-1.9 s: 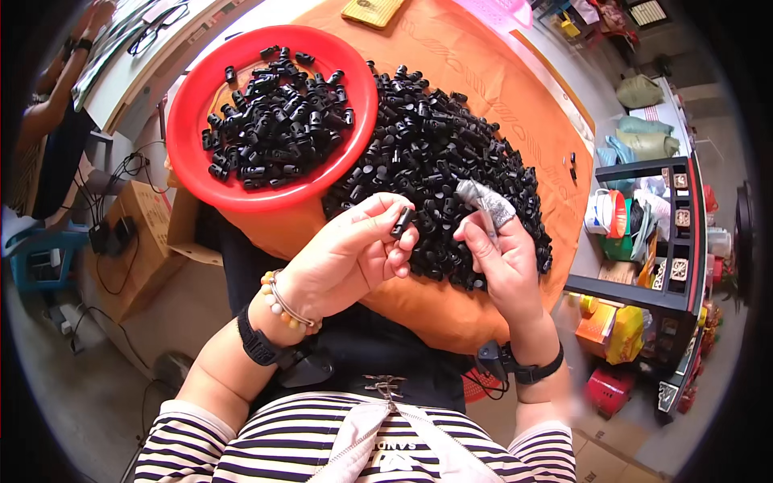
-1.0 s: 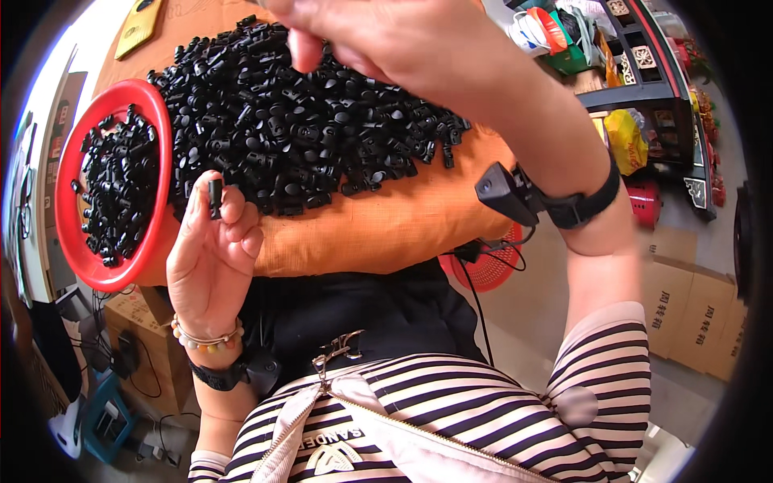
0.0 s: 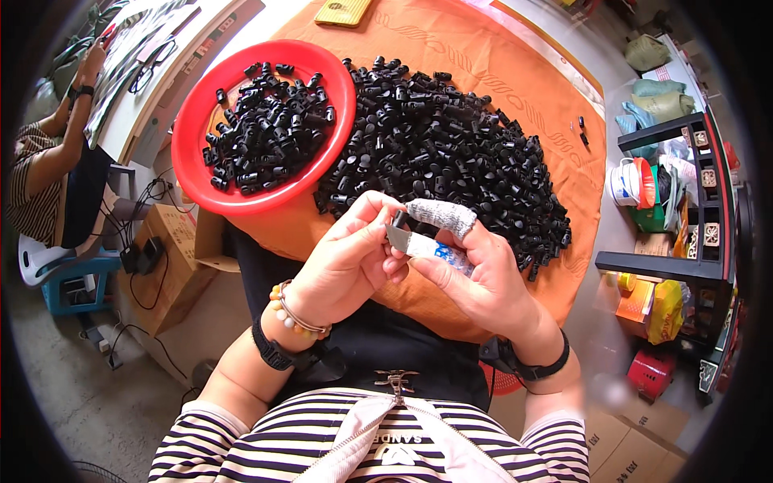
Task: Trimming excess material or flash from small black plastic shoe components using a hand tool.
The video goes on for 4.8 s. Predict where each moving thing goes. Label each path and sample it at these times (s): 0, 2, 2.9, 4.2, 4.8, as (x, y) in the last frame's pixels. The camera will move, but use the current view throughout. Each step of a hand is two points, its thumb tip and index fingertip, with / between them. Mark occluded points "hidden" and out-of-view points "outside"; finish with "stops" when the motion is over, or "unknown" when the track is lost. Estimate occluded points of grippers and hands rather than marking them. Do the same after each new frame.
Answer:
small knife with tape-wrapped handle: (425, 248) (422, 199) (415, 230) (414, 228) (488, 192)
small black plastic part: (397, 223) (385, 217) (378, 216) (379, 218) (307, 166)
left hand: (382, 214)/(397, 208) (375, 205)/(388, 203) (366, 202)/(382, 201) (368, 205)/(377, 203) (290, 172)/(312, 144)
right hand: (425, 263)/(420, 214) (414, 214)/(419, 167) (413, 236)/(409, 201) (412, 238)/(407, 205) (458, 202)/(471, 156)

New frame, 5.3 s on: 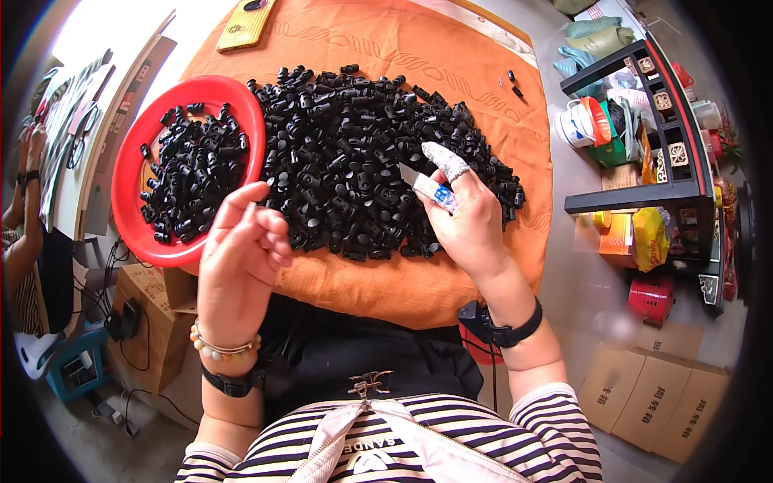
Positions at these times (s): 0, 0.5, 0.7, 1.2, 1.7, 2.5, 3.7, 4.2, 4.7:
small knife with tape-wrapped handle: (432, 191) (435, 188) (439, 177) (364, 205) (360, 205) (357, 251) (354, 256) (356, 260) (355, 263)
small black plastic part: hidden hidden (399, 199) (333, 235) (324, 226) (320, 229) (316, 233) (314, 236) (313, 241)
left hand: (247, 217)/(262, 184) (329, 240)/(342, 220) (339, 240)/(351, 219) (316, 232)/(334, 215) (306, 229)/(327, 197) (312, 243)/(324, 205) (313, 246)/(325, 208) (313, 255)/(323, 212) (312, 261)/(324, 217)
right hand: (428, 191)/(431, 153) (429, 188)/(430, 146) (412, 196)/(415, 144) (347, 223)/(336, 175) (361, 223)/(347, 183) (354, 266)/(340, 227) (354, 275)/(337, 231) (357, 285)/(338, 238) (356, 286)/(336, 239)

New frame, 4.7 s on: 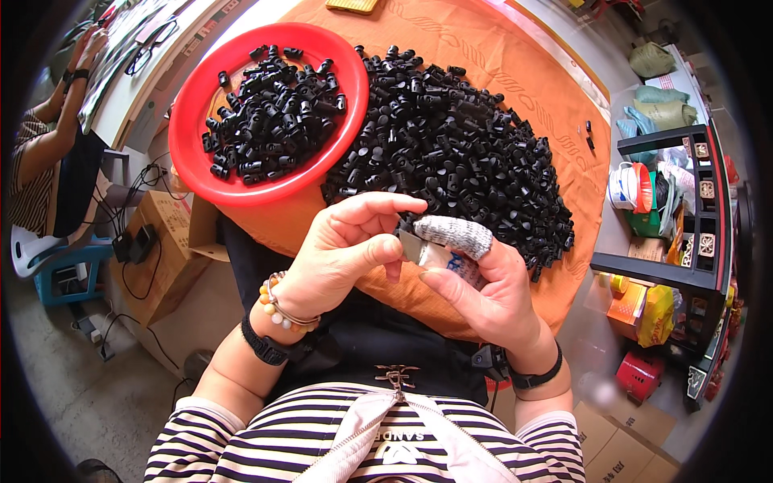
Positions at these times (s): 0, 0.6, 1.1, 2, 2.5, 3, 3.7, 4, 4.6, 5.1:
small knife with tape-wrapped handle: (437, 257) (435, 258) (442, 245) (440, 189) (427, 244) (424, 250) (446, 214) (425, 199) (437, 185) (449, 165)
small black plastic part: (406, 223) (403, 226) (404, 222) (407, 222) (399, 212) (396, 219) (395, 221) (404, 237) (390, 218) (384, 215)
left hand: (402, 244)/(420, 204) (401, 245)/(416, 209) (394, 235)/(417, 197) (401, 233)/(416, 199) (383, 222)/(396, 192) (383, 237)/(391, 203) (380, 232)/(392, 202) (394, 242)/(398, 207) (370, 219)/(392, 198) (363, 217)/(386, 191)
right hand: (431, 280)/(425, 229) (427, 278)/(419, 233) (445, 263)/(433, 216) (430, 204)/(442, 149) (425, 257)/(422, 211) (424, 266)/(417, 223) (451, 229)/(435, 186) (407, 219)/(410, 163) (425, 198)/(431, 151) (436, 192)/(453, 136)

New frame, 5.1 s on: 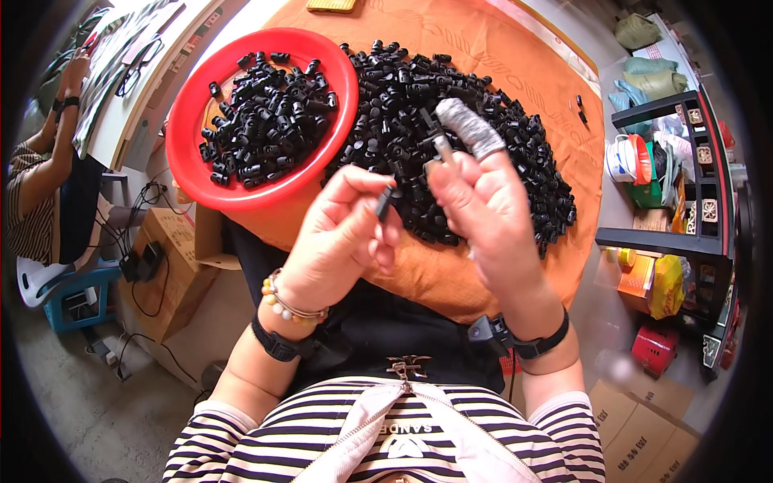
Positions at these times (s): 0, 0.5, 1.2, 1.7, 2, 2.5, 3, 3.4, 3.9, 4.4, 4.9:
small knife with tape-wrapped handle: (443, 149) (465, 223) (488, 202) (475, 198) (439, 231) (430, 229) (427, 227) (428, 225) (431, 232) (431, 233) (442, 223)
small black plastic part: hidden hidden (444, 222) (417, 217) (404, 204) (405, 200) (402, 198) (401, 203) (405, 201) (404, 205) (402, 214)
left hand: (364, 207)/(384, 180) (250, 135)/(266, 102) (416, 223)/(428, 211) (404, 204)/(429, 195) (388, 194)/(409, 185) (393, 204)/(395, 184) (388, 198)/(392, 190) (385, 202)/(394, 190) (387, 198)/(398, 193) (388, 198)/(399, 195) (390, 200)/(404, 193)
right hand: (433, 175)/(444, 121) (452, 229)/(467, 171) (461, 223)/(475, 149) (454, 214)/(465, 147) (436, 246)/(435, 190) (422, 243)/(423, 197) (420, 239)/(415, 204) (426, 241)/(416, 203) (424, 243)/(423, 192) (428, 244)/(423, 199) (433, 241)/(427, 198)

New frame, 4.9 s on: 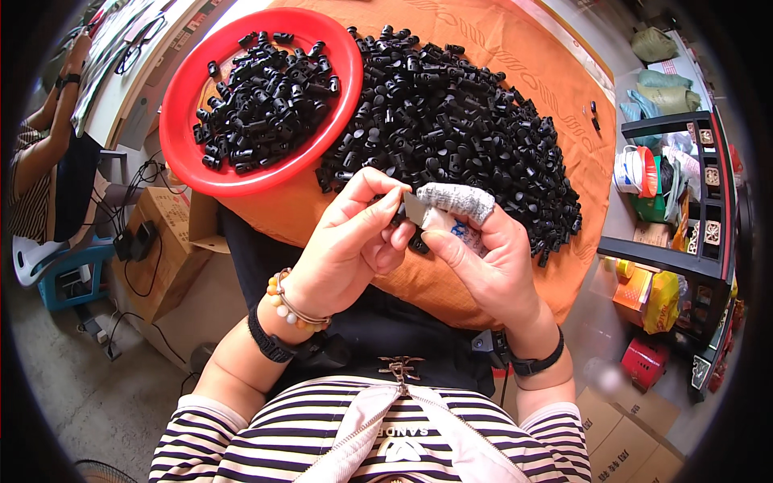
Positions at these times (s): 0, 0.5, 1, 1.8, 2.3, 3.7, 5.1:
small knife with tape-wrapped handle: (442, 223) (434, 202) (434, 206) (416, 234) (420, 234) (432, 215) (442, 176)
small black plastic part: (400, 211) (403, 211) (377, 194) (388, 201) (387, 209) (388, 208) (387, 217)
left hand: (387, 195)/(404, 188) (396, 209)/(411, 197) (355, 177)/(385, 171) (372, 184)/(387, 189) (376, 192)/(388, 197) stops
right hand: (431, 242)/(428, 195) (424, 219)/(422, 177) (437, 228)/(424, 188) (411, 247)/(411, 206) (416, 247)/(410, 213) (442, 233)/(425, 191) (432, 195)/(444, 137)

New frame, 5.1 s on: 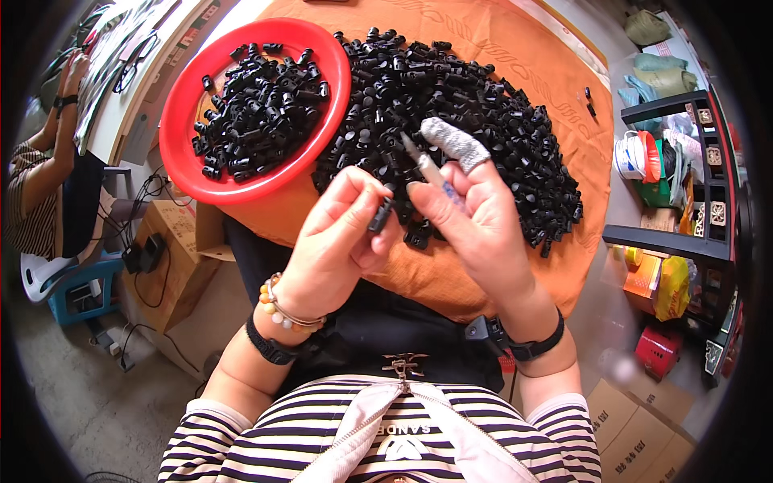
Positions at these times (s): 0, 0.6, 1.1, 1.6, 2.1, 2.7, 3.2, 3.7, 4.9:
small knife with tape-wrapped handle: (432, 173) (403, 223) (400, 226) (403, 224) (401, 224) (404, 224) (418, 196) (431, 162) (503, 199)
small black plastic part: (380, 216) (368, 192) (369, 192) (373, 191) (373, 190) (374, 194) (375, 202) (371, 203) hidden
left hand: (366, 188)/(382, 195) (353, 172)/(362, 173) (355, 176)/(360, 178) (360, 177)/(364, 176) (358, 175)/(361, 177) (362, 179)/(361, 182) (357, 179)/(374, 183) (356, 178)/(372, 184) (420, 223)/(431, 210)
right hand: (422, 191)/(433, 134) (400, 236)/(395, 191) (395, 240)/(394, 194) (400, 242)/(396, 193) (398, 240)/(393, 194) (402, 238)/(395, 199) (430, 207)/(411, 177) (415, 177)/(417, 128) (491, 205)/(504, 162)

